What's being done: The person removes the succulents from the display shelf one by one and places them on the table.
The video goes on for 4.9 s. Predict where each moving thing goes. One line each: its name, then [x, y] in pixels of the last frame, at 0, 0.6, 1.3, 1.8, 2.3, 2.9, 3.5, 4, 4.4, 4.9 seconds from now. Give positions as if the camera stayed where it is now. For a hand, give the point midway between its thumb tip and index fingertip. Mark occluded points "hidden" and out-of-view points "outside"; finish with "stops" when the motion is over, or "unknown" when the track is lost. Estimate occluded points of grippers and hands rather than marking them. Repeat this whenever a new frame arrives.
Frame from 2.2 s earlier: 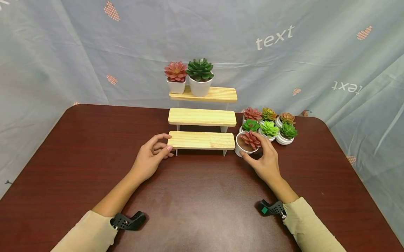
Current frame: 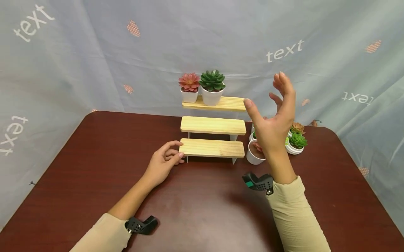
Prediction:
dark green succulent in round white pot: [212, 87] [212, 87] [212, 87] [213, 88] [215, 90] [222, 100] [253, 108] [280, 126] [291, 140] [290, 146]
right hand: [254, 88] [209, 71] [201, 81] [202, 86] [205, 89] [212, 98] [244, 105] [269, 123] [282, 138] [283, 144]

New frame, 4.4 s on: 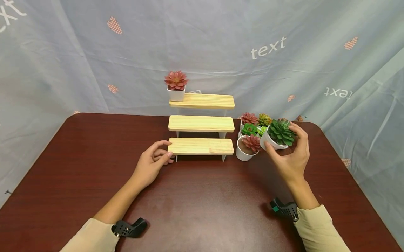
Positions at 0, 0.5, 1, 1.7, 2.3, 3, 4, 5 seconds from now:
dark green succulent in round white pot: [278, 136] [277, 141] [280, 146] [272, 150] [271, 151] [270, 150] [270, 150] [267, 150]
right hand: [268, 134] [270, 139] [274, 145] [265, 146] [263, 148] [263, 147] [262, 148] [263, 144]

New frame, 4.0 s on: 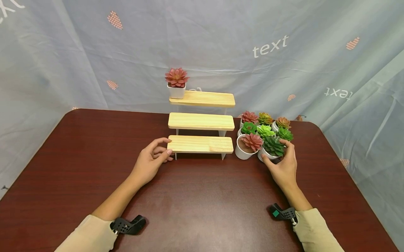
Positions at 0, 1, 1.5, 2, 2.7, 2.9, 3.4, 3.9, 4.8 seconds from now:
red succulent in square white pot: [177, 83] [177, 83] [177, 83] [177, 83] [177, 83] [177, 83] [177, 84] [188, 88] [256, 106]
right hand: [262, 147] [262, 143] [262, 130] [227, 95] [171, 79] [164, 78] [163, 82] [173, 85] [242, 106]

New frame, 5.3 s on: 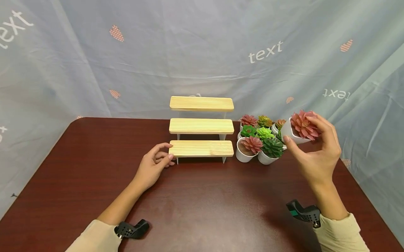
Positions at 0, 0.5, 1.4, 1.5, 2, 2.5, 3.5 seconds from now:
red succulent in square white pot: [300, 128] [309, 141] [302, 146] [299, 148] [295, 153] [294, 157] [293, 157]
right hand: [286, 127] [295, 139] [289, 145] [287, 146] [282, 150] [282, 155] [280, 155]

